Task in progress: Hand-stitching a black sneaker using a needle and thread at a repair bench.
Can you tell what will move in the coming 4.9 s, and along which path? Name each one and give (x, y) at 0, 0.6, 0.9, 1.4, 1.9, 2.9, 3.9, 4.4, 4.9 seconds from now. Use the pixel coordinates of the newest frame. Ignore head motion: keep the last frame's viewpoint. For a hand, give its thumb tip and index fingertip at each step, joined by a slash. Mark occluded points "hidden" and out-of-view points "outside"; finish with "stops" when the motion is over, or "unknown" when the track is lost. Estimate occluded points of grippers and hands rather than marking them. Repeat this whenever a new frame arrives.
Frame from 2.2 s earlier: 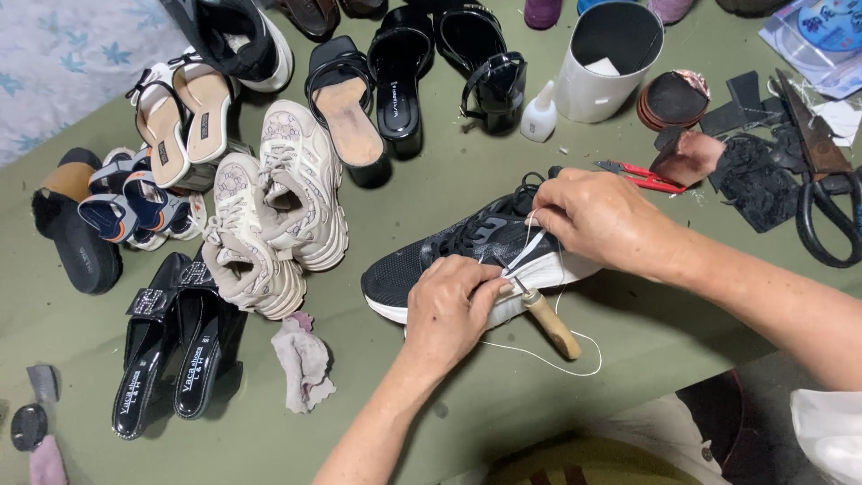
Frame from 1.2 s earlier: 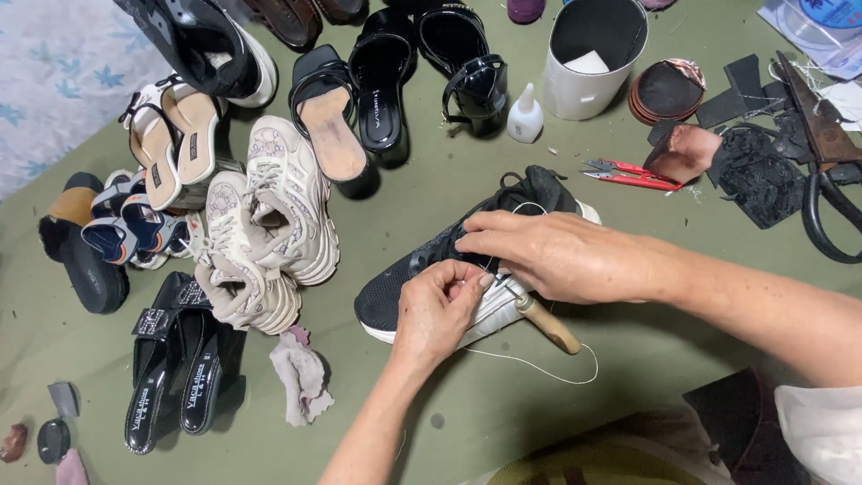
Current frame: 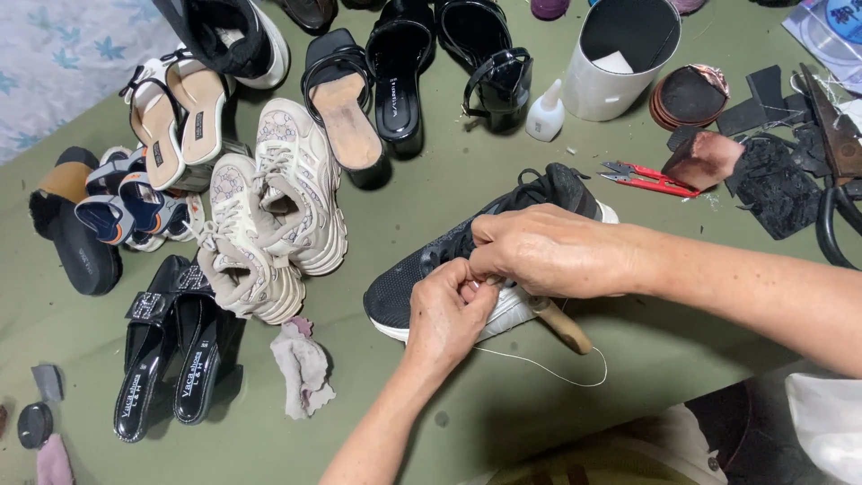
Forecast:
black sneaker with white sole: (465, 256) (463, 255) (469, 252) (460, 258) (463, 256) (470, 250) (497, 251) (480, 249) (480, 250)
white stitching thread: (544, 366) (538, 364) (540, 365) (536, 367) (535, 366) (538, 365) (563, 375) (552, 373) (551, 370)
left hand: (488, 286)/(484, 288) (498, 284)/(493, 285) (496, 281)/(496, 278) (494, 285)/(491, 288) (499, 284)/(494, 285) (490, 271)/(491, 274) (494, 280)/(491, 273) (499, 279)/(499, 279) (501, 279)/(501, 277)
right hand: (499, 265)/(498, 288) (489, 254)/(502, 265) (528, 271)/(529, 279) (492, 262)/(496, 273) (494, 257)/(520, 273) (526, 261)/(532, 272) (564, 265)/(551, 259) (529, 244)/(521, 238) (507, 226)/(516, 232)

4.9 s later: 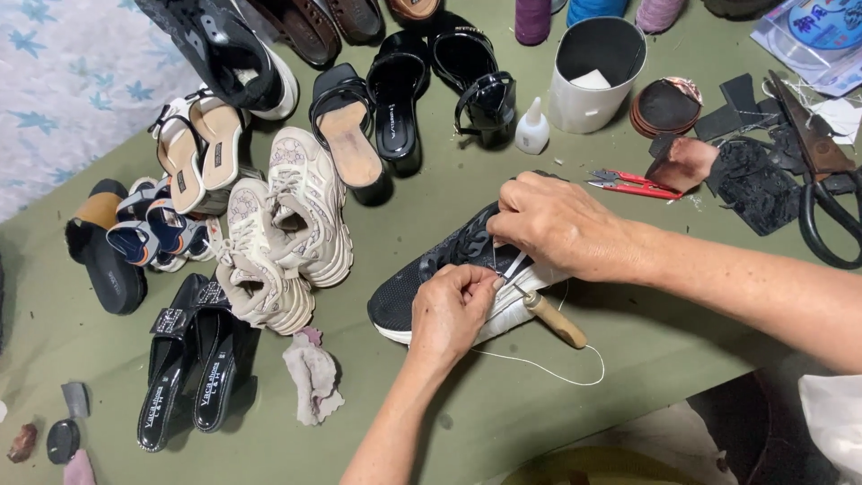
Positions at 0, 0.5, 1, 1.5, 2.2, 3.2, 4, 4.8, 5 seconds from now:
right hand: (496, 232)/(505, 237) (504, 250)/(506, 252) (481, 261)/(480, 267) (561, 248)/(488, 214) (511, 261)/(503, 268) (494, 266)/(490, 280) (503, 279)/(500, 289) (493, 262)/(484, 274) (492, 261)/(492, 274)

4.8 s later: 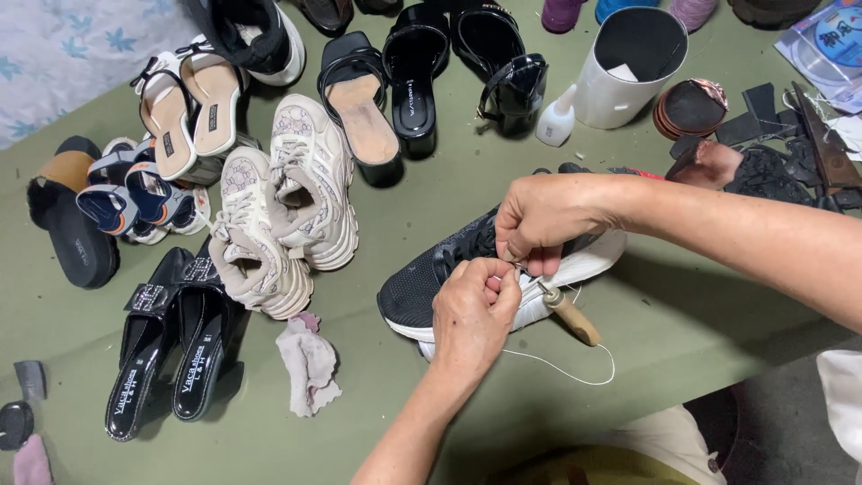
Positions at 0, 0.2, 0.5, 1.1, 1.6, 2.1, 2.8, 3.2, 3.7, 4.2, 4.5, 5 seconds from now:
black sneaker with white sole: (485, 251) (485, 250) (487, 249) (487, 245) (512, 244) (523, 244) (524, 244) (521, 240) (520, 238) stops
wooden-handled stitching awl: (570, 314) (570, 314) (570, 314) (570, 314) (563, 295) (562, 290) (557, 295) (563, 294) (565, 293) (582, 304) stops
white stitching thread: (558, 368) (558, 367) (559, 367) (560, 371) (574, 372) (581, 373) (570, 369) (567, 368) (565, 367) (577, 374) stops
left hand: (509, 279)/(509, 279) (511, 279)/(511, 279) (507, 274)/(507, 274) (503, 272)/(502, 272) (506, 270)/(504, 273) (509, 268)/(508, 270) (511, 266)/(509, 267) (503, 260)/(503, 261) stops
right hand: (515, 256)/(504, 268) (515, 254)/(514, 268) (521, 248)/(526, 260) (542, 259)/(536, 274) (559, 297)/(549, 286) (550, 305)/(577, 304) (553, 306)/(562, 307) (555, 301)/(571, 302) (553, 304)/(571, 301) (571, 264)/(572, 268) (571, 264)/(573, 260) (585, 260)/(564, 246)

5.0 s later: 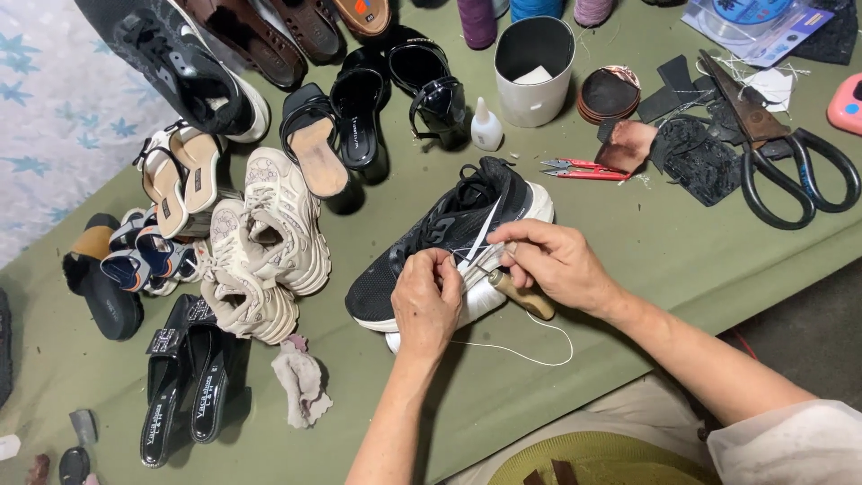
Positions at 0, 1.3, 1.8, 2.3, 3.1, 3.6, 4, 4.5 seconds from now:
black sneaker with white sole: (453, 240) (429, 250) (425, 249) (432, 249) (432, 248) (423, 252) (425, 257) (417, 266)
white stitching thread: (524, 356) (513, 355) (510, 353) (511, 354) (507, 351) (500, 352) stops
left hand: (447, 261)/(446, 261) (445, 273)/(448, 262) (446, 265)/(446, 257) (452, 271)/(454, 274) (457, 284)/(456, 278) (441, 293)/(444, 294) stops
right hand: (516, 250)/(495, 241) (463, 236)/(472, 240) (451, 226)/(449, 237) (511, 198)/(463, 183) (482, 243)/(474, 251) (458, 253)/(456, 260) (464, 252)/(449, 277) (448, 255)/(456, 263)

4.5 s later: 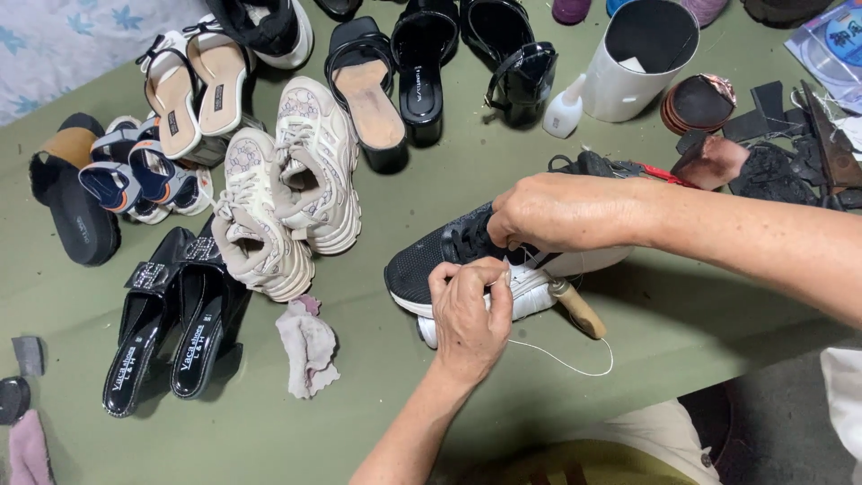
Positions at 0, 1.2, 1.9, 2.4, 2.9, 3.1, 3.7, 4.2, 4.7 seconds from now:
black sneaker with white sole: (482, 247) (488, 243) (483, 248) (513, 236) (539, 235) (538, 234) (523, 230) (541, 230) (540, 232)
wooden-handled stitching awl: (576, 307) (576, 307) (576, 307) (576, 307) (564, 285) (561, 284) (554, 291) (560, 299) (573, 321)
white stitching thread: (562, 361) (561, 362) (560, 362) (563, 358) (574, 357) (578, 358) (563, 355) (546, 348) (534, 343)
left hand: (503, 273)/(502, 278) (503, 270)/(503, 277) (505, 274)/(502, 279) (506, 281)/(523, 277) (517, 294)/(524, 270) (541, 306)/(529, 269) (531, 291)/(502, 267) (531, 288)/(512, 259) (532, 286)/(515, 260)
right hand: (515, 240)/(522, 250) (545, 239)/(547, 246) (527, 229)/(526, 239) (567, 263)/(545, 248) (543, 296)/(559, 271) (545, 297)/(562, 273) (551, 290)/(548, 288) (550, 295)/(544, 301) (557, 284)/(548, 302)

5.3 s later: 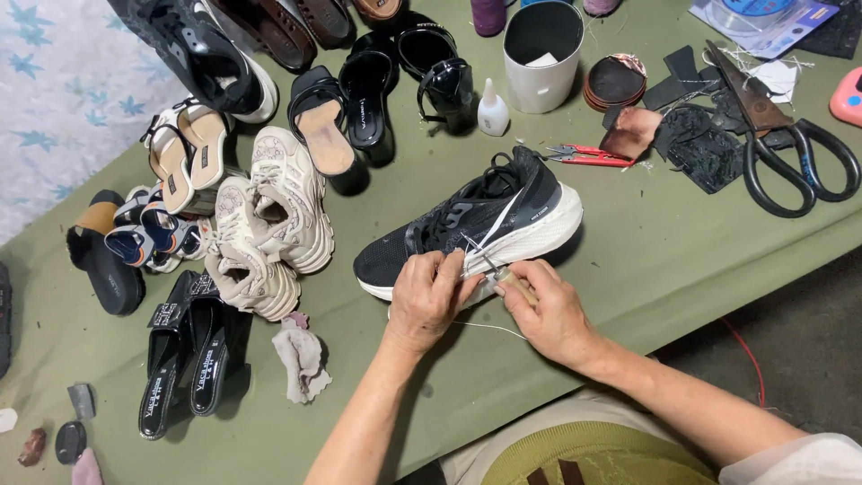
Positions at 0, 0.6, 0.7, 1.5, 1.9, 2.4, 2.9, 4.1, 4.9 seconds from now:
wooden-handled stitching awl: (517, 287) (512, 278) (512, 277) (525, 282) (537, 302) (531, 285) (530, 282) (547, 288) (568, 316)
white stitching thread: (492, 327) (496, 328) (495, 327) (499, 327) (504, 329) (503, 330) (506, 332) (507, 332) (514, 330)
right hand: (505, 287)/(507, 274) (505, 285)/(508, 273) (504, 283)/(510, 269) (510, 287)/(525, 271) (529, 279)/(524, 296) (514, 291)/(528, 267) (517, 287)/(519, 263) (532, 297)/(539, 266) (559, 296)/(540, 310)

